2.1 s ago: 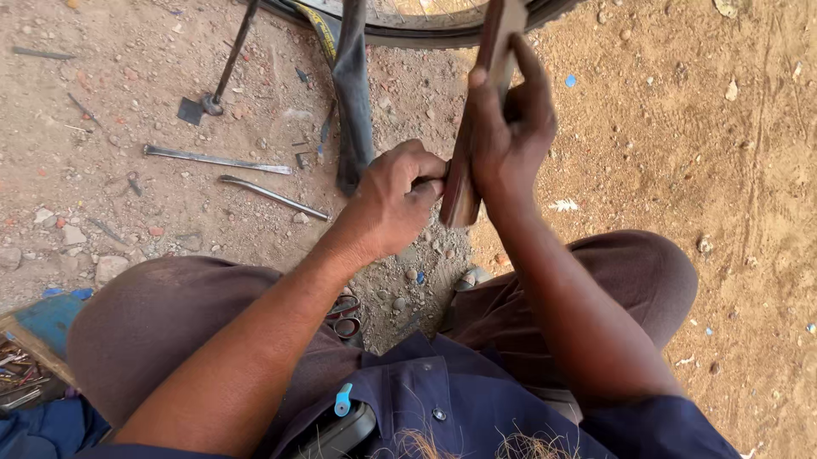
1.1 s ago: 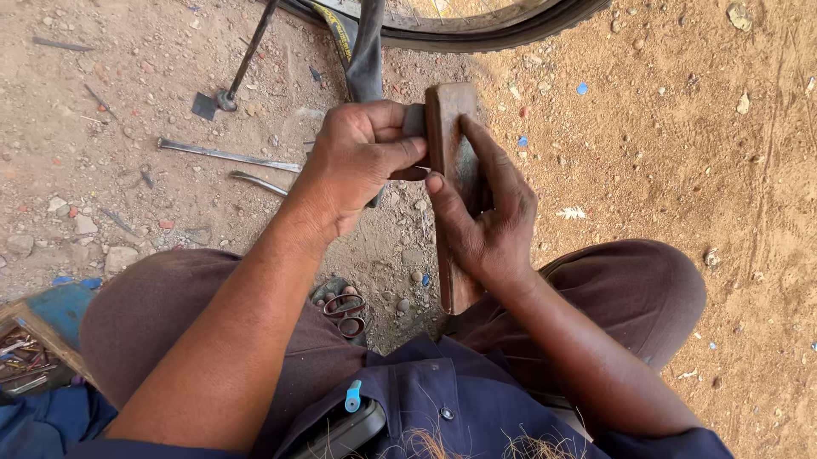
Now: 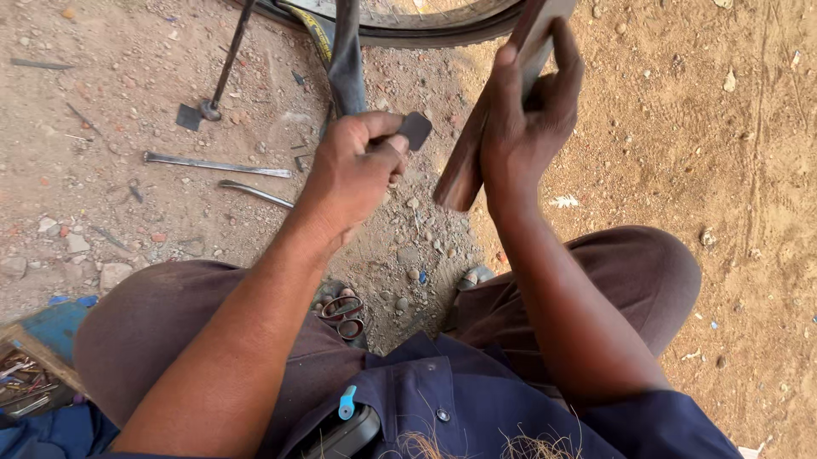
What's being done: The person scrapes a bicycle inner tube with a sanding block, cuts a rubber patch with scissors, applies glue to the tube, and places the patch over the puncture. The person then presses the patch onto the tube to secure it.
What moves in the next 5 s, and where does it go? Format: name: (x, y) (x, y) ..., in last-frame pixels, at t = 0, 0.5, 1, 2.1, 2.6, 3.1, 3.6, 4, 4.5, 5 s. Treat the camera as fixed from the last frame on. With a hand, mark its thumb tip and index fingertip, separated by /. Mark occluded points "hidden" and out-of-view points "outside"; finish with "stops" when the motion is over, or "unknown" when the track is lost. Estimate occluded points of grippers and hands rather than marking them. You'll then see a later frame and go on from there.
reddish-brown sanding block: (498, 99) (440, 212) (448, 175) (50, 437) outside stops
yellow and red glue tube: hidden hidden outside outside (207, 308) (392, 180) (414, 210) (403, 128) (441, 110) (475, 92)
small black glue cap: hidden hidden hidden outside (257, 352) (416, 240) (433, 263) (421, 190) (399, 54) hidden
left hand: (410, 148)/(419, 136) (411, 150)/(425, 132) outside outside (4, 359)/(36, 346) (40, 402)/outside outside (38, 180)/(56, 172) (367, 44)/outside (389, 52)/(400, 52)
right hand: (485, 85)/(533, 46) (447, 142)/(491, 92) (444, 142)/(453, 108) (30, 458)/(62, 365) (144, 339)/(135, 308) (339, 181)/(320, 162) (371, 203)/(357, 191) (428, 105)/(403, 114) (449, 113)/(425, 94) (476, 102)/(489, 59)

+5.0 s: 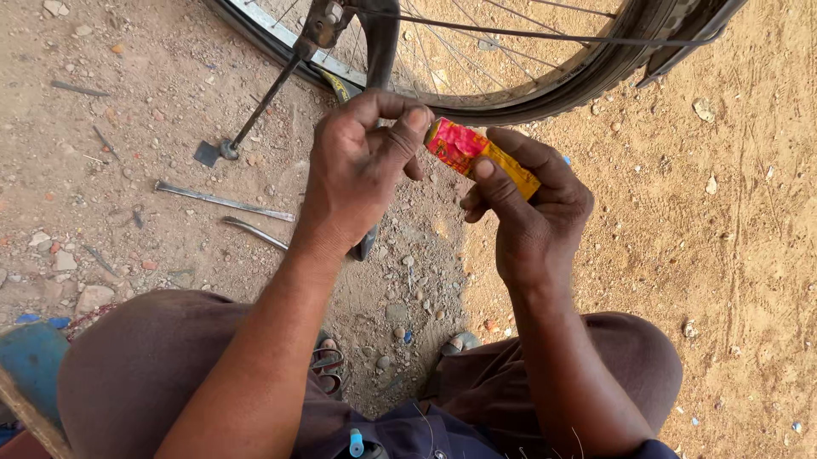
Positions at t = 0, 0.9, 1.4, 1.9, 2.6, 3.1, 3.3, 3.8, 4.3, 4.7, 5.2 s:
small dark rubber patch: hidden hidden hidden hidden (391, 199) (381, 198) (349, 187) (383, 197) (389, 199) (395, 196) (392, 192)
yellow and red glue tube: (481, 157) (495, 152) (502, 144) (494, 144) (531, 186) (481, 199) (464, 247) (402, 250) hidden hidden hidden
small black glue cap: hidden hidden (450, 136) (432, 121) (406, 97) (382, 96) (329, 82) (375, 115) (373, 121) (371, 120) (370, 115)
left hand: (418, 119)/(424, 120) (453, 128)/(437, 134) (461, 141)/(451, 133) (433, 120)/(429, 128) (367, 91)/(408, 129) (349, 86)/(387, 117) (300, 71)/(347, 116) (341, 92)/(377, 141) (348, 97)/(378, 150) (338, 99)/(369, 145) (342, 92)/(373, 136)
right hand: (484, 165)/(496, 133) (493, 160)/(485, 153) (493, 163)/(486, 153) (499, 158)/(491, 147) (510, 202)/(514, 196) (466, 201)/(471, 195) (440, 249)/(436, 207) (417, 253)/(389, 199) (416, 244)/(383, 200) (408, 256)/(372, 200) (406, 251)/(372, 196)

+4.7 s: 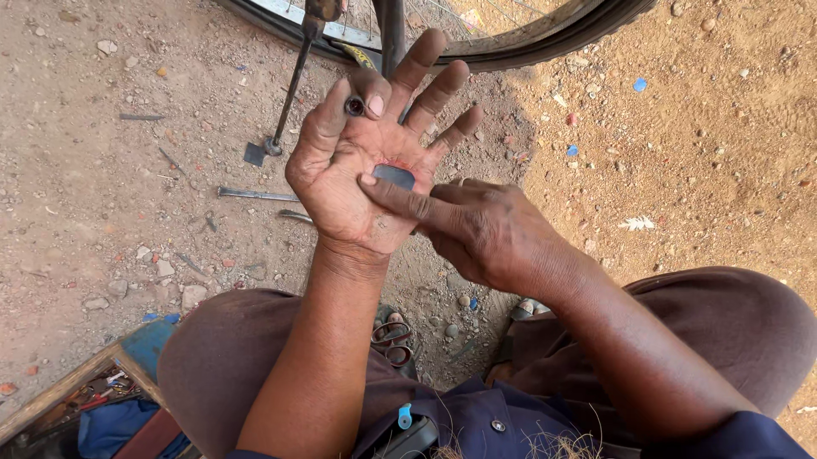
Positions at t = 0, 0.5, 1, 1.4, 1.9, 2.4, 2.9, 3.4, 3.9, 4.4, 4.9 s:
small dark rubber patch: (393, 179) (390, 175) (386, 175) (340, 148) hidden hidden hidden hidden hidden hidden hidden
yellow and red glue tube: hidden hidden (437, 178) (530, 124) (552, 115) (590, 102) (518, 74) (484, 107) (473, 114) (497, 89) (476, 174)
dark grey bicycle inner tube: (392, 45) (392, 45) (392, 45) (392, 45) (390, 140) (403, 98) (416, 115) (426, 125) (427, 119) (436, 119) (416, 119)
left hand: (319, 91)/(356, 132) (321, 83)/(358, 122) (328, 90)/(360, 128) (332, 85)/(344, 80) (410, 224)/(400, 215) (393, 133)/(403, 119) (430, 164)/(408, 83) (442, 179)/(426, 91) (442, 173)/(438, 94) (435, 164)/(449, 115) (418, 172)/(427, 112)
right hand: (434, 233)/(382, 183) (434, 227)/(384, 178) (448, 203)/(386, 160) (517, 118)/(530, 109) (578, 108)/(598, 128) (608, 90)/(608, 85) (514, 101)/(527, 73) (459, 116)/(476, 97) (441, 121)/(462, 101) (475, 99)/(494, 83) (475, 172)/(459, 119)

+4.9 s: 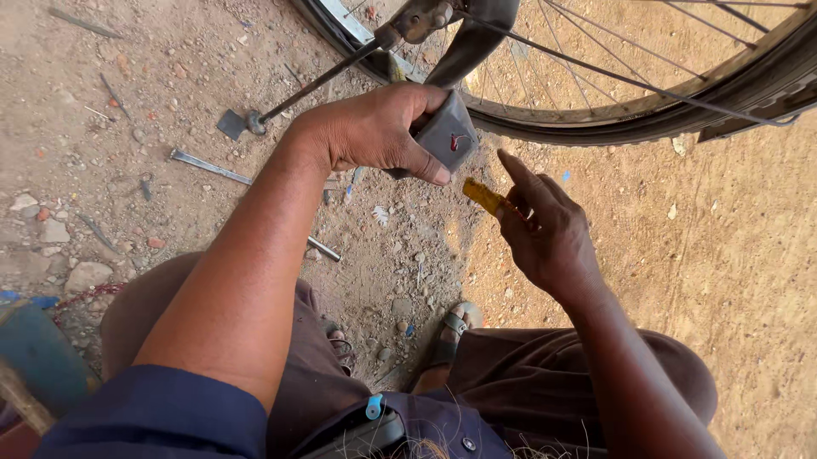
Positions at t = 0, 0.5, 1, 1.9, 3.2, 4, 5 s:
yellow and red glue tube: (492, 201) (445, 202) hidden hidden (515, 154) (510, 141) (516, 155)
dark grey bicycle inner tube: (448, 134) (438, 143) (456, 149) (460, 147) (436, 147) (434, 149) (430, 144)
left hand: (442, 184)/(460, 131) (435, 203)/(458, 140) (442, 205)/(468, 141) (441, 207)/(464, 137) (441, 211)/(454, 119) (438, 215)/(455, 129) (451, 210)/(445, 137)
right hand: (490, 199)/(493, 147) (459, 204)/(438, 162) (474, 196)/(444, 161) (474, 196)/(437, 161) (502, 147)/(516, 133) (492, 140)/(519, 134) (544, 153)/(535, 143)

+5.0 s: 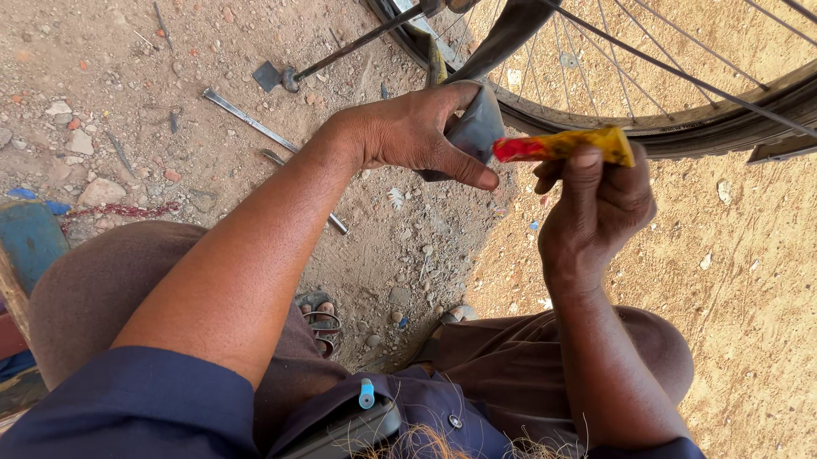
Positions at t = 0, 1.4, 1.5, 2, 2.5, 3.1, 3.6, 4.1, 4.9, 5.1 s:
yellow and red glue tube: (563, 147) (506, 185) (488, 181) (484, 183) (502, 168) (479, 184) (520, 193) (581, 159) (522, 174) (522, 171)
small black glue cap: hidden hidden hidden hidden hidden hidden hidden hidden (502, 101) (495, 116)
dark grey bicycle inner tube: (475, 128) (463, 117) (459, 118) (464, 122) (467, 117) (461, 119) (458, 112) (462, 138) (465, 184) (465, 184)
left hand: (487, 193)/(487, 127) (452, 181)/(487, 99) (451, 182)/(491, 98) (461, 196)/(507, 106) (465, 191)/(512, 97) (462, 188)/(511, 86) (463, 181)/(505, 85) (508, 96)/(499, 123) (514, 76)/(501, 98) (515, 105)/(499, 105)
right hand: (593, 147)/(583, 139) (503, 188)/(518, 138) (493, 192)/(500, 139) (477, 192)/(469, 145) (483, 182)/(482, 130) (480, 185)/(470, 131) (501, 201)/(509, 161) (588, 162)/(599, 120) (523, 162)/(517, 133) (518, 161)/(513, 137)

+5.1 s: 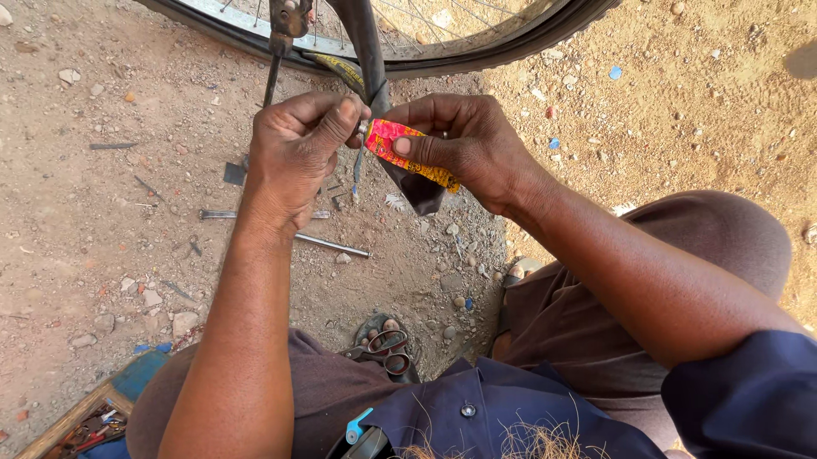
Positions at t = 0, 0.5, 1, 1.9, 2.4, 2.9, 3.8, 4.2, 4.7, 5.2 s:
small dark rubber patch: hidden hidden hidden hidden hidden hidden hidden hidden (335, 199) (406, 83)
yellow and red glue tube: (411, 154) (403, 154) (375, 160) (304, 204) (76, 427) stops
dark grey bicycle inner tube: (416, 185) (416, 185) (416, 185) (416, 185) (415, 128) (389, 143) (379, 138) (383, 127) (351, 109) (349, 107)
left hand: (357, 110)/(360, 112) (356, 106)/(358, 98) (351, 117)/(353, 123) (374, 96)/(389, 95) (102, 332)/(85, 328) (338, 216)/(317, 175) (386, 183)/(377, 128) (379, 171)/(376, 102) (333, 120)/(337, 83) (372, 147)/(335, 87)
right hand: (399, 149)/(390, 128) (397, 141)/(391, 125) (396, 139)/(391, 118) (401, 129)/(398, 108) (439, 86)/(436, 87) (420, 48)/(393, 64) (463, 10)/(408, 26) (393, 89)/(393, 60) (358, 218)/(344, 197) (420, 97)/(416, 89)

